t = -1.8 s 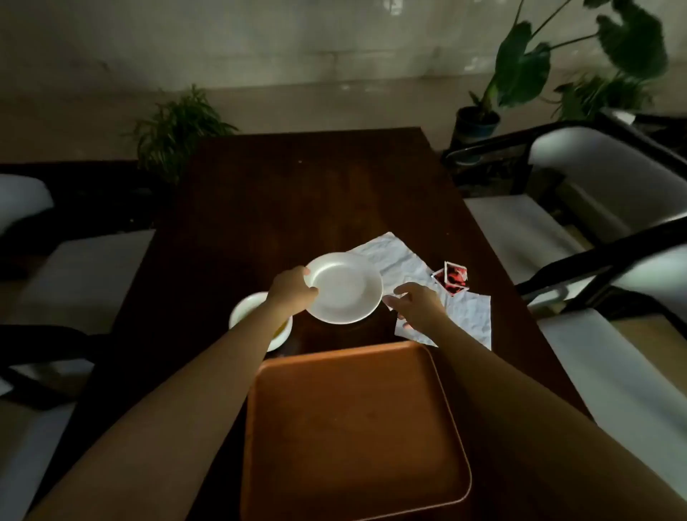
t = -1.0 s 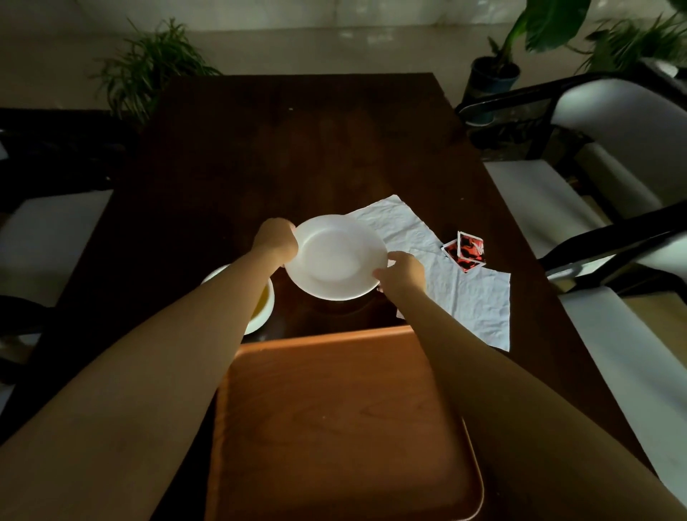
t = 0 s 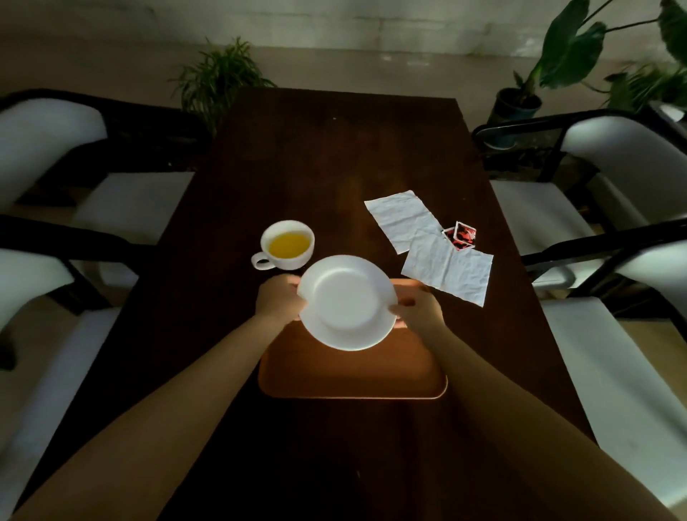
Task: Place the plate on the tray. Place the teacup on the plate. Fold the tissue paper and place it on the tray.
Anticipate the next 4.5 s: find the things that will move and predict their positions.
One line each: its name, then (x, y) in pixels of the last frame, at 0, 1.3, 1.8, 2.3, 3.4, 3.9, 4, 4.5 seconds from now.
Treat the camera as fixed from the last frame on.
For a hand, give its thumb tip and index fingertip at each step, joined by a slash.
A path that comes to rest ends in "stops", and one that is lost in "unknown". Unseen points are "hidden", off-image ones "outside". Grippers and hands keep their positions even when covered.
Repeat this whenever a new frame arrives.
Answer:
white plate: (347, 302) (330, 336) stops
white teacup with tea: (288, 245) (288, 245) (288, 246) (299, 251) (328, 323) stops
left hand: (301, 299)/(310, 287) (258, 210)/(263, 219) (270, 227)/(277, 235) (274, 238)/(282, 242) (295, 314)/(305, 315) (281, 294)/(285, 291) (283, 269)/(286, 268) (418, 264)/(423, 261)
right hand: (392, 310)/(393, 301) (320, 261)/(321, 257) (309, 251)/(306, 251) (318, 248)/(310, 248) (361, 313)/(352, 311) (382, 297)/(376, 306) (402, 286)/(396, 290) (469, 291)/(475, 284)

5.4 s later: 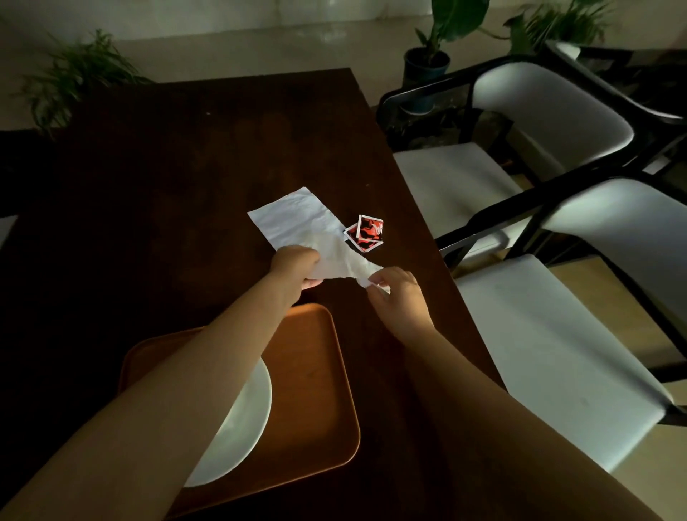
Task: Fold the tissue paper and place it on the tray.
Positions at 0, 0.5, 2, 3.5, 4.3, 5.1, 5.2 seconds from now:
white tissue paper: (341, 261) (308, 252) (310, 368) stops
white tissue paper: (295, 221) (295, 221) (295, 221) (269, 217) (262, 303) (307, 366) (309, 365)
left hand: (318, 260)/(318, 254) (296, 231)/(305, 231) (293, 400)/(288, 369) (232, 314)/(242, 291) (237, 284)/(244, 289) (289, 406)/(282, 385) (291, 405)/(282, 383)
right hand: (372, 284)/(370, 279) (345, 246)/(352, 208) (318, 322)/(318, 315) (291, 235)/(296, 234) (284, 247)/(295, 248) (319, 322)/(322, 313) (321, 322)/(324, 314)

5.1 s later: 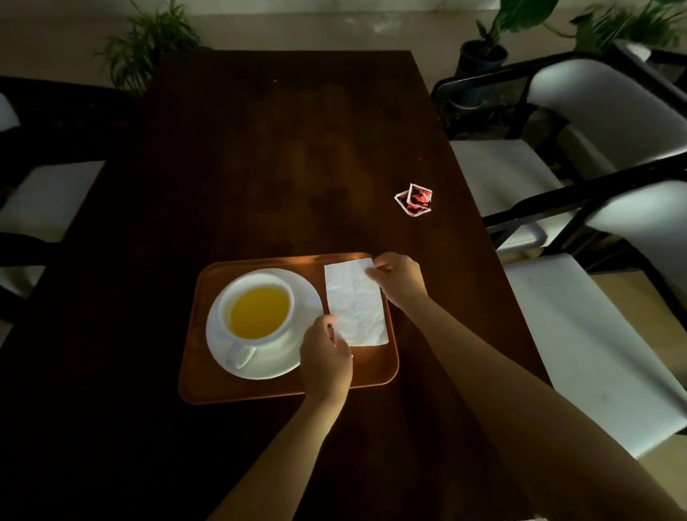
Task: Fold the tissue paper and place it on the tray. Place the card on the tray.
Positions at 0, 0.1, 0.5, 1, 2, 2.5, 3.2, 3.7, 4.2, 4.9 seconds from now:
red and black card: (420, 197) (420, 197) (420, 197) (420, 197) (418, 196) (414, 209) (430, 247) (359, 357) (365, 364) (360, 370)
red and black card: (411, 204) (411, 204) (411, 204) (411, 204) (406, 201) (406, 211) (391, 272) (316, 336) (343, 369) (358, 365)
left hand: (340, 329)/(334, 313) (342, 328)/(334, 311) (340, 340)/(332, 319) (359, 278)/(359, 256) (394, 195)/(400, 185) (405, 203)/(406, 204) (381, 262)/(380, 248) (305, 321)/(300, 308) (325, 356)/(326, 339) (338, 370)/(342, 340)
right hand: (368, 268)/(371, 262) (370, 268)/(372, 263) (369, 268)/(371, 264) (394, 251)/(403, 242) (417, 204)/(420, 197) (417, 220)/(410, 199) (433, 254)/(437, 239) (364, 347)/(358, 332) (387, 343)/(381, 322) (384, 358)/(382, 331)

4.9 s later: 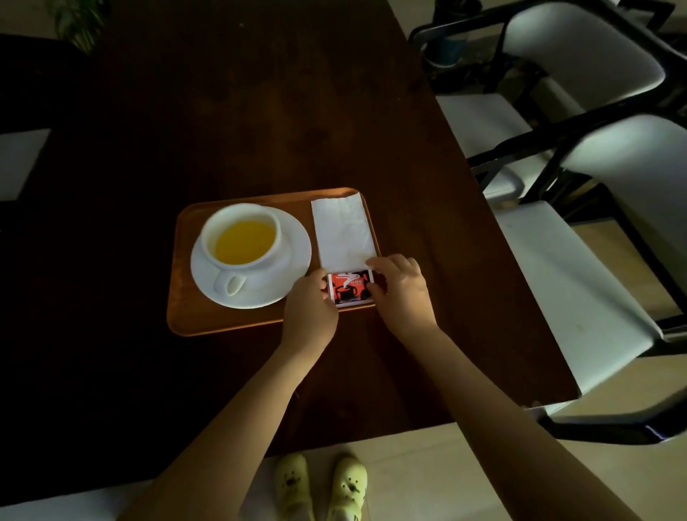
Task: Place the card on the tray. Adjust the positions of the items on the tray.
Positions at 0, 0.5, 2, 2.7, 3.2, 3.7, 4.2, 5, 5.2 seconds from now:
white teacup with tea: (243, 238) (243, 238) (246, 237) (253, 240) (258, 246) (259, 246) (257, 246) (245, 241) (244, 240)
left hand: (330, 293)/(332, 266) (333, 290)/(334, 274) (237, 277)/(209, 222) (210, 267)/(225, 206) (190, 226)/(197, 199) (197, 236)/(212, 220) (195, 240)/(207, 224) (198, 264)/(204, 240) (196, 262)/(206, 240)
right hand: (375, 282)/(371, 257) (371, 289)/(373, 269) (265, 270)/(269, 212) (254, 274)/(276, 215) (313, 265)/(321, 248) (306, 267)/(310, 259) (307, 265)/(309, 258) (265, 271)/(277, 223) (263, 271)/(278, 226)

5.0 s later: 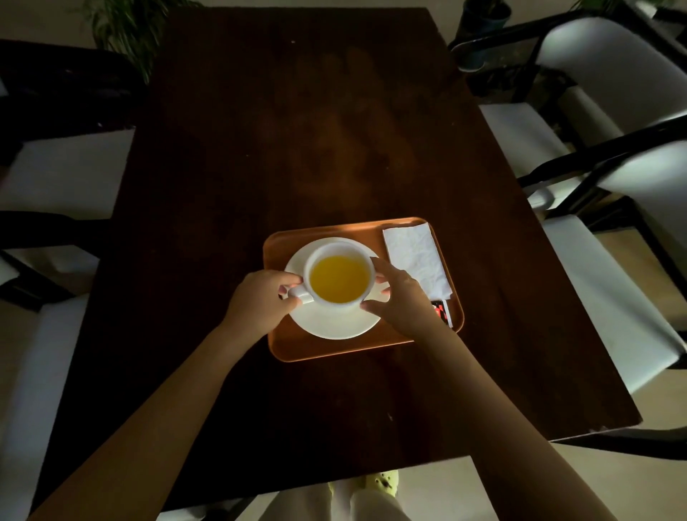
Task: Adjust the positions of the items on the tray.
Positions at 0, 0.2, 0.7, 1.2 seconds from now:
left hand: (299, 297)/(300, 272) (296, 294)/(301, 272) (366, 271)/(372, 247) (421, 314)/(425, 301)
right hand: (358, 303)/(366, 257) (356, 304)/(366, 260) (435, 279)/(431, 256) (441, 286)/(429, 269)

